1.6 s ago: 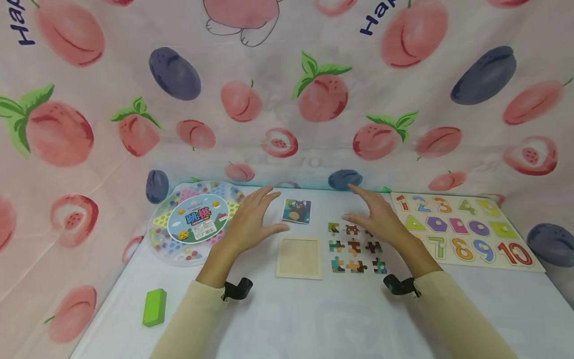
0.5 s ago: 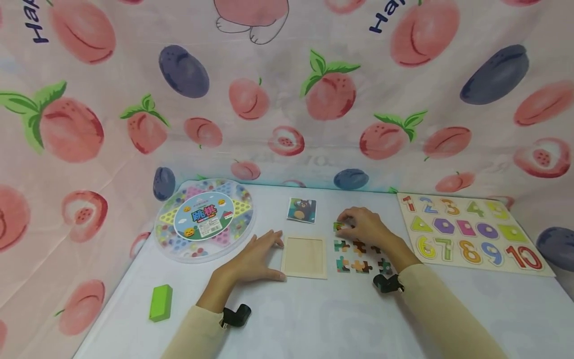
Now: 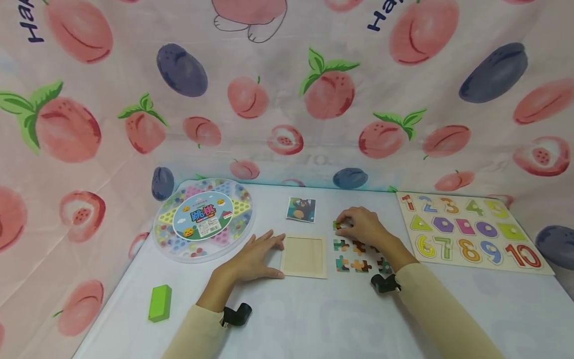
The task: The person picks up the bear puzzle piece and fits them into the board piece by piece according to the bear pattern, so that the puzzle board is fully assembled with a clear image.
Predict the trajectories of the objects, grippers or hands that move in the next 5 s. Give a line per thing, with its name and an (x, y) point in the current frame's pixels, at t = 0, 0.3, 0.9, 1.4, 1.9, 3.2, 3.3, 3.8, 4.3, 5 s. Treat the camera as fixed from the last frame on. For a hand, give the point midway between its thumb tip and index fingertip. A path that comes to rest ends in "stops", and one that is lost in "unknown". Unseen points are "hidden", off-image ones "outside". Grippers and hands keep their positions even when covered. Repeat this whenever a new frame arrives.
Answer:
green corner puzzle piece: (338, 226) (338, 226) (337, 226) (337, 225) (331, 225) (295, 243) stops
right hand: (337, 228) (338, 228) (336, 229) (337, 229) (330, 228) (298, 244) stops

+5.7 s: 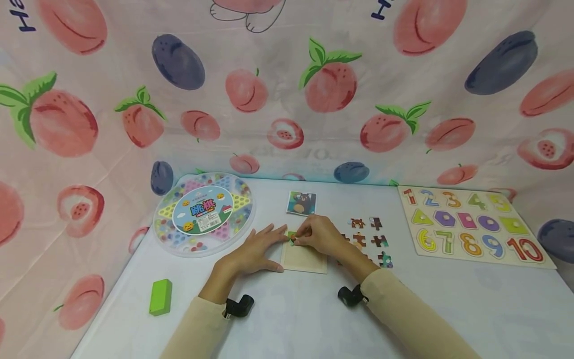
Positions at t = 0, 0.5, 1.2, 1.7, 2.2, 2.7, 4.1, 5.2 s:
brown bear-face puzzle piece: (358, 222) (358, 222) (358, 222) (358, 222) (357, 223) (358, 223) (348, 212) (311, 233)
right hand: (296, 240) (298, 237) (344, 210) (358, 220) (359, 224) (359, 224) (349, 213) (310, 235)

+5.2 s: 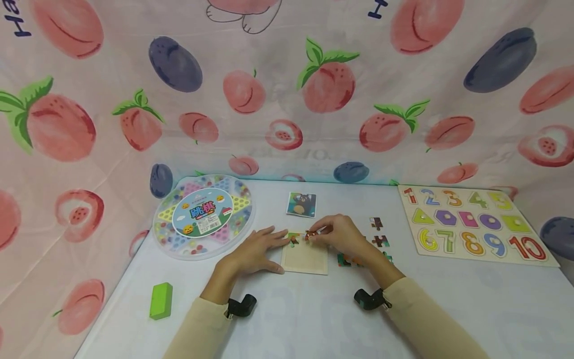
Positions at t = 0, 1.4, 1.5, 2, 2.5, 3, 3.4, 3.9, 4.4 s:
right hand: (311, 236) (306, 241) (306, 241) (306, 241) (306, 241) (319, 227) (348, 215) (375, 212) (375, 220)

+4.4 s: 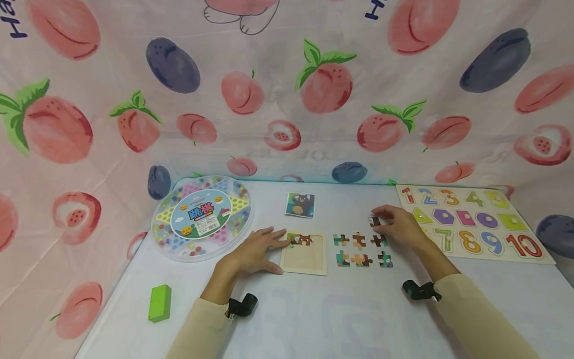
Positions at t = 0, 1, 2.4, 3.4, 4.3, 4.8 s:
dark corner puzzle piece: (375, 221) (375, 222) (356, 218) (319, 237) stops
right hand: (374, 220) (373, 223) (354, 219) (319, 237) (315, 242) (316, 243)

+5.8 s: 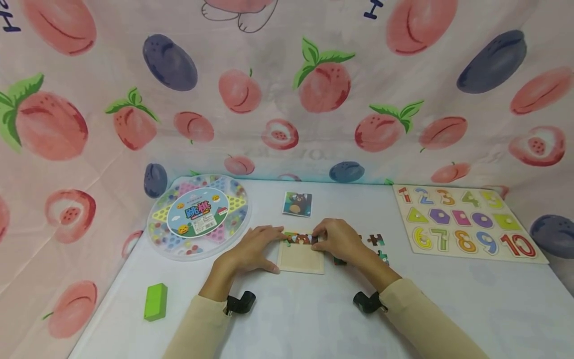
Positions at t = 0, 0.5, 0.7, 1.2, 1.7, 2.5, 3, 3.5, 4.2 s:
right hand: (312, 243) (313, 243) (313, 243) (316, 238) (337, 222) (338, 238) (339, 240) (340, 238) (338, 234)

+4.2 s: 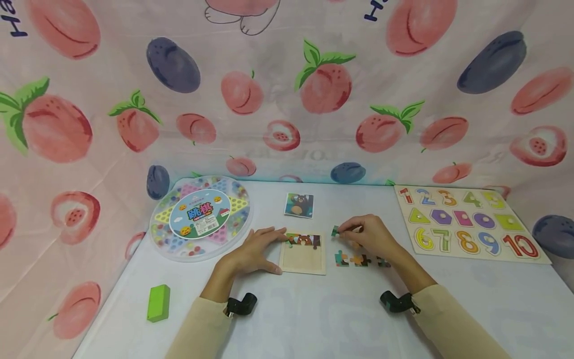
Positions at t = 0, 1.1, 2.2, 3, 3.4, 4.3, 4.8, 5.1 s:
teal edge puzzle piece: (336, 231) (313, 243) (290, 247) stops
right hand: (340, 234) (316, 246) (292, 249) (294, 251) (294, 251) (299, 249) (321, 233) (341, 229)

